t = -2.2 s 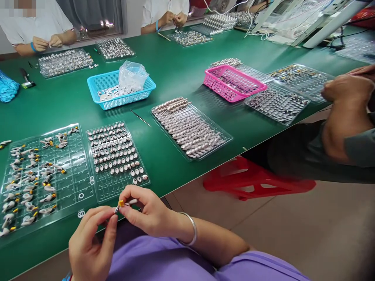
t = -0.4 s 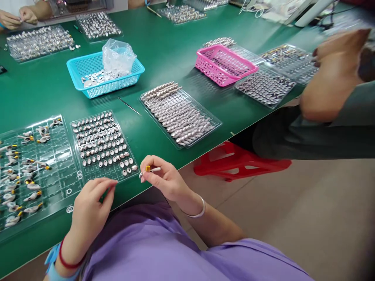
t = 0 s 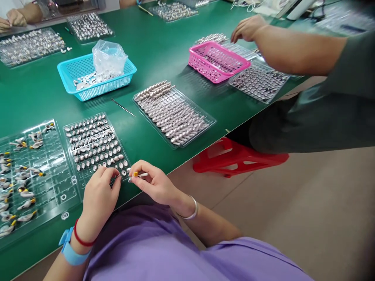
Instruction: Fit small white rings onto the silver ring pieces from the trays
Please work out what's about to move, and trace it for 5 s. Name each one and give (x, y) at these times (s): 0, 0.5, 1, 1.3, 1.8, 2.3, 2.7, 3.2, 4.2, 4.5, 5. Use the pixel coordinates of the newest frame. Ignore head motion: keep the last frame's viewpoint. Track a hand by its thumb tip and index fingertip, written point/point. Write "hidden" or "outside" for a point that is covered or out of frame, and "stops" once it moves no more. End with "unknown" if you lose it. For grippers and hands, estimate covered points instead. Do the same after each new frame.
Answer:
white earbud shell with orange flex tab: (137, 176) (118, 196) (113, 202) (113, 202) (113, 203) (113, 203) (108, 210) (107, 204) (106, 212) (105, 214) (111, 216)
small silver oval cap: (117, 176) (109, 203) (106, 208) (106, 208) (106, 211) (106, 212) (101, 210) (106, 203) (106, 209) (104, 212) hidden
left hand: (118, 176)/(120, 178) (114, 208)/(108, 201) (111, 211)/(107, 205) (111, 212)/(107, 204) (108, 214)/(108, 212) (109, 214)/(109, 208) (99, 213)/(102, 205) (100, 212)/(106, 205) (104, 216)/(101, 220) (104, 216)/(100, 217) (107, 224)/(108, 215)
right hand: (132, 180)/(133, 179) (112, 203)/(117, 200) (109, 210)/(114, 208) (109, 210)/(115, 209) (105, 215)/(110, 205) (104, 215)/(106, 214) (113, 220)/(103, 213) (109, 222)/(105, 206) (108, 226)/(109, 209) (105, 230)/(107, 212) (107, 222)/(105, 220)

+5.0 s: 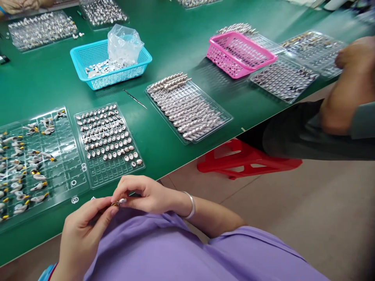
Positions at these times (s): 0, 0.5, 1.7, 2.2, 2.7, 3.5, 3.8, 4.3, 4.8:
white earbud shell with orange flex tab: (120, 201) (124, 202) (117, 196) (115, 198) (114, 205) (115, 209) (115, 209) stops
left hand: (116, 209)/(117, 201) (117, 207)/(121, 197) (112, 201)/(113, 196) (112, 204)/(115, 198) (114, 207)/(118, 225) (115, 213)/(119, 232) (115, 211)/(118, 232) (115, 215)/(118, 235) (115, 216)/(117, 237)
right hand: (118, 206)/(114, 204) (124, 213)/(123, 199) (120, 199)/(114, 196) (119, 200)/(113, 200) (118, 208)/(113, 206) (120, 212)/(113, 211) (122, 211)/(114, 214) stops

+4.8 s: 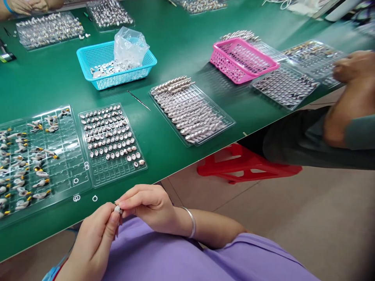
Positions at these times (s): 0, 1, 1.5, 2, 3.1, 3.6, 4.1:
white earbud shell with orange flex tab: (118, 210) (119, 215) (126, 244) (118, 221) hidden hidden hidden
right hand: (125, 210)/(119, 214) (124, 209)/(123, 221) (129, 237)/(130, 244) (119, 223)/(121, 217) (170, 81)/(164, 84) (169, 84)/(162, 86) (165, 85)/(160, 87)

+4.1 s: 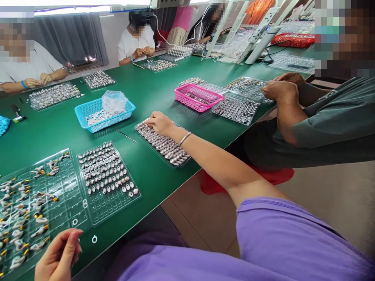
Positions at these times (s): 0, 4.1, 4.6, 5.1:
left hand: (80, 235)/(79, 232) (108, 270)/(109, 244) (113, 261)/(111, 249) (104, 255)/(104, 243)

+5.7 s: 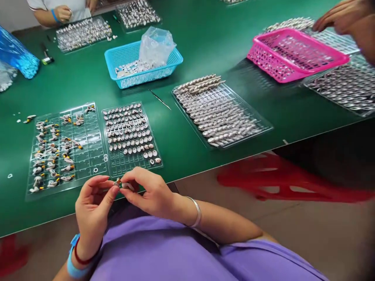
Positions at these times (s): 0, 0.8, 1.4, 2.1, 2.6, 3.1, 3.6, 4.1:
white earbud shell with orange flex tab: (124, 185) (130, 184) (134, 182) (133, 184) (132, 185) (133, 187) (132, 189) (135, 188)
left hand: (116, 187)/(107, 179) (118, 194)/(112, 184) (122, 190)/(123, 187) (122, 193)/(123, 196) (122, 194)/(123, 197) (123, 195)/(124, 199) (124, 195)/(123, 201) (121, 198)/(124, 201)
right hand: (122, 190)/(122, 187) (126, 185)/(129, 190) (128, 183)/(132, 187) (126, 190)/(131, 189) (125, 190)/(131, 190) (126, 193)/(131, 192) (125, 194)/(130, 194) (122, 200)/(131, 192)

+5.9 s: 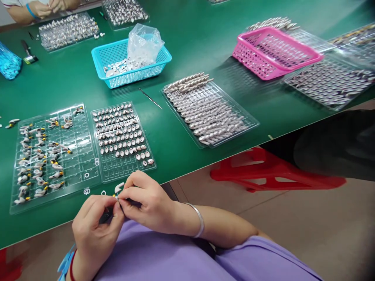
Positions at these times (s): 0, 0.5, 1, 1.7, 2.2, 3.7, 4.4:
white earbud shell with orange flex tab: (120, 190) (119, 190) (119, 194) (117, 191) (116, 191) (142, 180) (136, 194)
small white ring: hidden hidden (116, 200) (108, 197) hidden (103, 193) (103, 193)
left hand: (115, 203)/(119, 207) (114, 204)/(118, 208) (112, 204)/(115, 207) (106, 196)/(107, 201) (111, 199)/(110, 187) (114, 169)/(114, 168) (118, 182)/(117, 181)
right hand: (120, 200)/(121, 205) (121, 200)/(120, 206) (121, 199)/(121, 203) (118, 194)/(121, 196) (117, 191)/(121, 192) (133, 185)/(137, 186) (133, 197)/(136, 200)

